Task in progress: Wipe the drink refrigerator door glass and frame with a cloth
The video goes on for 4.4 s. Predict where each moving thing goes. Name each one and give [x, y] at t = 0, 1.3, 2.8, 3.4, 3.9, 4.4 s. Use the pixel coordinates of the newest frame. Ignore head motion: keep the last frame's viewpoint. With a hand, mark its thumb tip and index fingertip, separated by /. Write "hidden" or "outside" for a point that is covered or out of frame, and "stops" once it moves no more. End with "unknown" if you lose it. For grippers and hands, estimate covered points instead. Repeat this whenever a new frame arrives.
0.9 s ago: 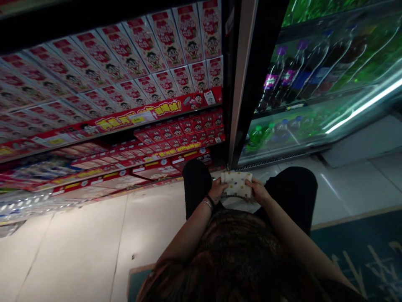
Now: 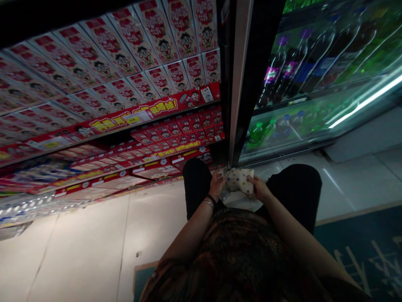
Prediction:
white polka-dot cloth: [239, 181] [237, 180] [239, 182] [237, 177] [237, 186] [239, 159]
left hand: [226, 180]/[221, 171] [238, 192]/[239, 186] [240, 188]/[240, 186] [247, 197]/[247, 194] [232, 180]/[230, 177] [231, 163]/[231, 156]
right hand: [246, 177]/[246, 175] [242, 178]/[239, 177] [247, 175]/[243, 181] [245, 174]/[241, 174] [244, 182]/[241, 176] [247, 159]/[246, 156]

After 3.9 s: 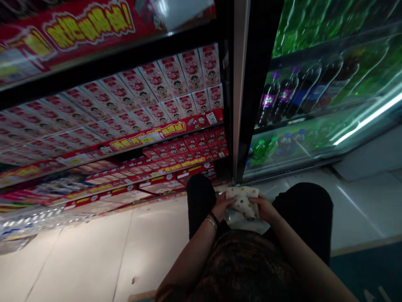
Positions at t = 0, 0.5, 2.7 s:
white polka-dot cloth: [242, 202] [244, 175] [237, 153]
left hand: [236, 196]/[235, 193] [235, 179]/[235, 171] [236, 154]/[229, 146]
right hand: [249, 199]/[246, 192] [251, 175]/[251, 172] [299, 192]/[304, 187]

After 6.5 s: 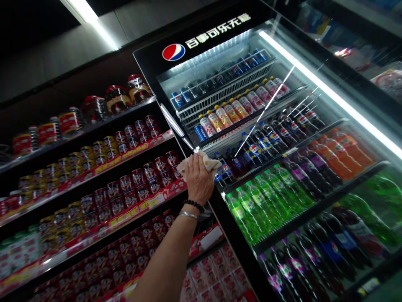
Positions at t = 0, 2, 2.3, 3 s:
white polka-dot cloth: [199, 164] [276, 208] [218, 195] outside
left hand: [212, 167]/[201, 153] [295, 226]/[291, 199] [243, 204]/[229, 184] outside

